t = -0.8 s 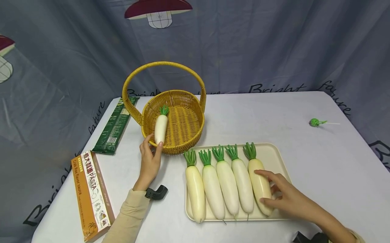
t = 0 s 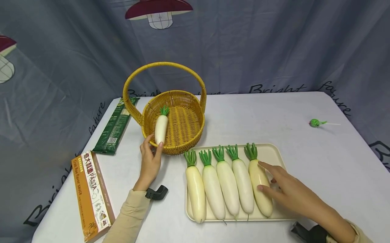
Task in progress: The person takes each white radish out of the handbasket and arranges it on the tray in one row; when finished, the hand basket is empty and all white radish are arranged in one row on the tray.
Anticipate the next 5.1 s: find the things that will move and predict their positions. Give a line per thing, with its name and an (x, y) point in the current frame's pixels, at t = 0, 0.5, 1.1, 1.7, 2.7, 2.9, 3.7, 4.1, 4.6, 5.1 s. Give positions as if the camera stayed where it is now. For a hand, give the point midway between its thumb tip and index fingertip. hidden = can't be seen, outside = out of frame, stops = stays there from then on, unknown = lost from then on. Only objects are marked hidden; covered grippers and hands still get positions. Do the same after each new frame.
right hand: (262, 175) (242, 151) (183, 128) (169, 115) (159, 123) (157, 128) (161, 126) (162, 126) (159, 130) (160, 136)

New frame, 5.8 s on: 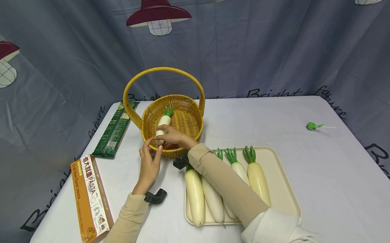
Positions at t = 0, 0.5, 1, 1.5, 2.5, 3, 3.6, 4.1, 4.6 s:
white radish with green top: (163, 128) (167, 125) (161, 125) (161, 124) (259, 161) (268, 173) (278, 185) stops
right hand: (159, 132) (163, 129) (160, 129) (164, 127) (273, 172) unknown

